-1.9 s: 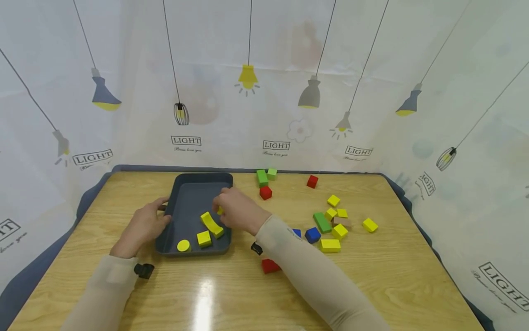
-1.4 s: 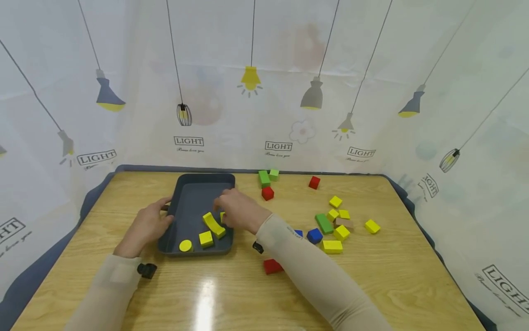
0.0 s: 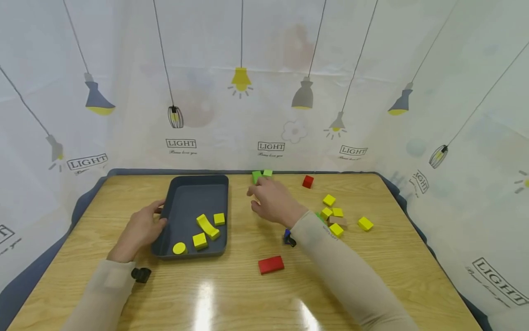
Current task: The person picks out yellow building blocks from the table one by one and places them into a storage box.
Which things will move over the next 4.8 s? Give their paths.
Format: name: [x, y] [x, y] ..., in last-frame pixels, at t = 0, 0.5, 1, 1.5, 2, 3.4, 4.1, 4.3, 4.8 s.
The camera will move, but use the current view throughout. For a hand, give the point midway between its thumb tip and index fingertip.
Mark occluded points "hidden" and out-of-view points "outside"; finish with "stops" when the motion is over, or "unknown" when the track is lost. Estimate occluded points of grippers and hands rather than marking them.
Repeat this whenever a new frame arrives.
yellow cube block: [329, 200] [329, 200] [329, 200] [329, 200] [328, 198] [324, 197] [314, 193] [311, 193] [295, 195]
right hand: [252, 198] [269, 193] [296, 190] [319, 192] [322, 197] [319, 197] [310, 193] [306, 194] [291, 195]

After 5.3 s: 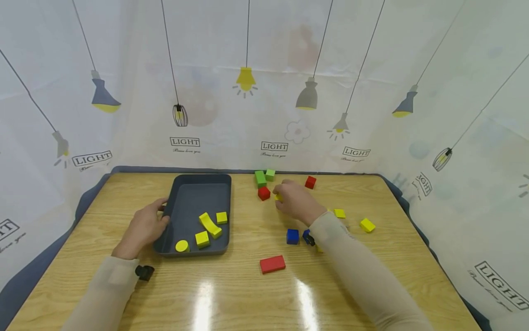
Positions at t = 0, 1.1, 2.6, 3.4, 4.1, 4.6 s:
yellow cube block: [278, 197] [246, 199] [217, 204] [222, 204] stops
right hand: [275, 197] [245, 199] [217, 202] [224, 203] [243, 208] [260, 210]

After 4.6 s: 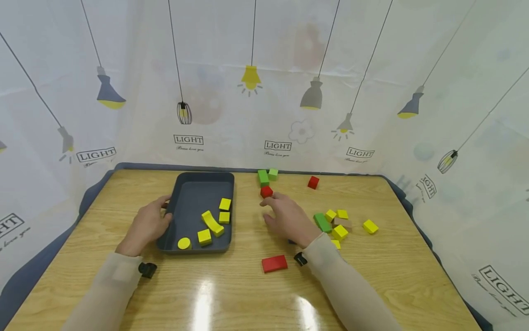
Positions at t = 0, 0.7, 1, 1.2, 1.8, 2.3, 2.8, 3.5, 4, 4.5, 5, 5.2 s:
small yellow cube block: [331, 215] [331, 215] [331, 215] [331, 215] [331, 215] [331, 215] [331, 215] [330, 213] [328, 213] [328, 208] [323, 206] [320, 205]
right hand: [263, 209] [286, 207] [294, 206] [298, 204] [310, 202] [322, 202] [325, 204] [323, 210] [322, 210] [321, 207] [315, 204] [312, 204]

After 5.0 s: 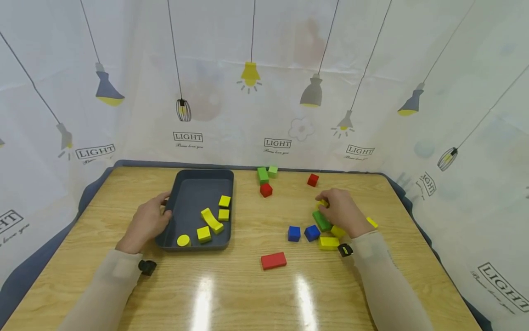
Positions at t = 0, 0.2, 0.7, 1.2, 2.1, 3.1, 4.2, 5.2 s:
small yellow cube block: [322, 203] [319, 203] [306, 203] [297, 206] [277, 213] [237, 224] [219, 235] [219, 236]
right hand: [315, 202] [311, 202] [300, 202] [292, 204] [273, 214] [235, 226] [223, 233] [239, 226]

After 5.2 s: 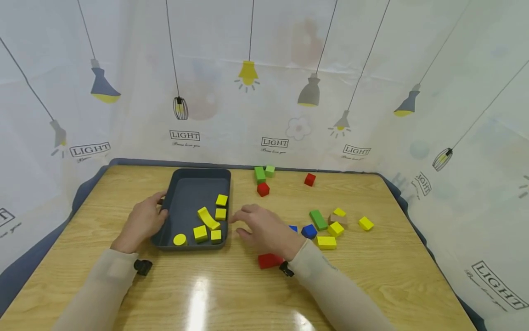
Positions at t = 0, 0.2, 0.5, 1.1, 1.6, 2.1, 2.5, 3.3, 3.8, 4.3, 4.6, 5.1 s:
chunky yellow block: [336, 229] [336, 229] [336, 229] [336, 229] [336, 229] [336, 229] [335, 230] [337, 229] [335, 227] [322, 220] [307, 218] [280, 216]
right hand: [236, 225] [245, 223] [255, 220] [285, 216] [306, 219] [325, 219] [332, 222] [328, 226] [329, 224] [316, 219] [301, 217] [275, 215]

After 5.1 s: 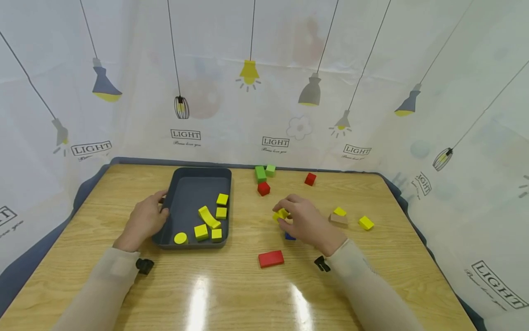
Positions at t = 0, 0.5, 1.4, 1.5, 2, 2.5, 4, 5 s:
chunky yellow block: [280, 215] [252, 215] [206, 214] [203, 214] [194, 219] stops
right hand: [276, 215] [249, 215] [206, 214] [203, 214] [194, 218] [199, 218] [257, 207] [306, 196]

